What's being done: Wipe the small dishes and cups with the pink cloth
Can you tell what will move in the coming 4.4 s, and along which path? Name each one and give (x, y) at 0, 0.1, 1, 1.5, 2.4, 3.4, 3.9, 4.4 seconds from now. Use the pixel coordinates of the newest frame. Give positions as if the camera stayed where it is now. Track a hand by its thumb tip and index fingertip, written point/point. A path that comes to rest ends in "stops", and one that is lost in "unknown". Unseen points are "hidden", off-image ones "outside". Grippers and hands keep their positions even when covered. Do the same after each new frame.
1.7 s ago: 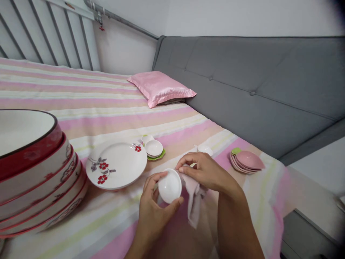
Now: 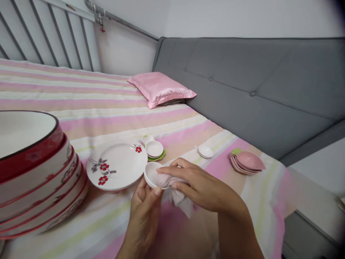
small white dish: (156, 176) (157, 176) (163, 186) (165, 186) (168, 192) (164, 182) (167, 183) (163, 182)
pale pink cloth: (178, 191) (179, 176) (173, 173) (172, 187) (171, 179) (175, 186) (175, 176) (168, 179)
left hand: (160, 184)/(153, 164) (158, 184)/(152, 164) (155, 185)/(158, 171) (156, 182)/(161, 177) (157, 182)/(159, 176) (161, 185)/(163, 170) (163, 187)/(164, 168) (156, 182)/(158, 168)
right hand: (176, 183)/(158, 172) (180, 178)/(166, 162) (170, 174)/(165, 167) (171, 192)/(159, 190) (175, 177)/(163, 176) (175, 187)/(163, 185) (181, 176)/(171, 176) (170, 180)/(158, 178)

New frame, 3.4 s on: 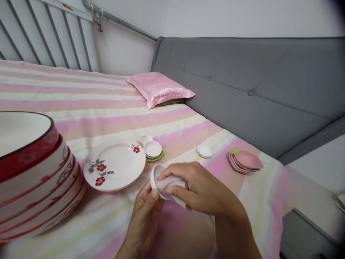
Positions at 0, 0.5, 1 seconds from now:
pale pink cloth: (172, 186) (173, 176) (166, 179)
right hand: (172, 187)/(160, 185) (179, 176)/(169, 176) (167, 180)/(155, 178)

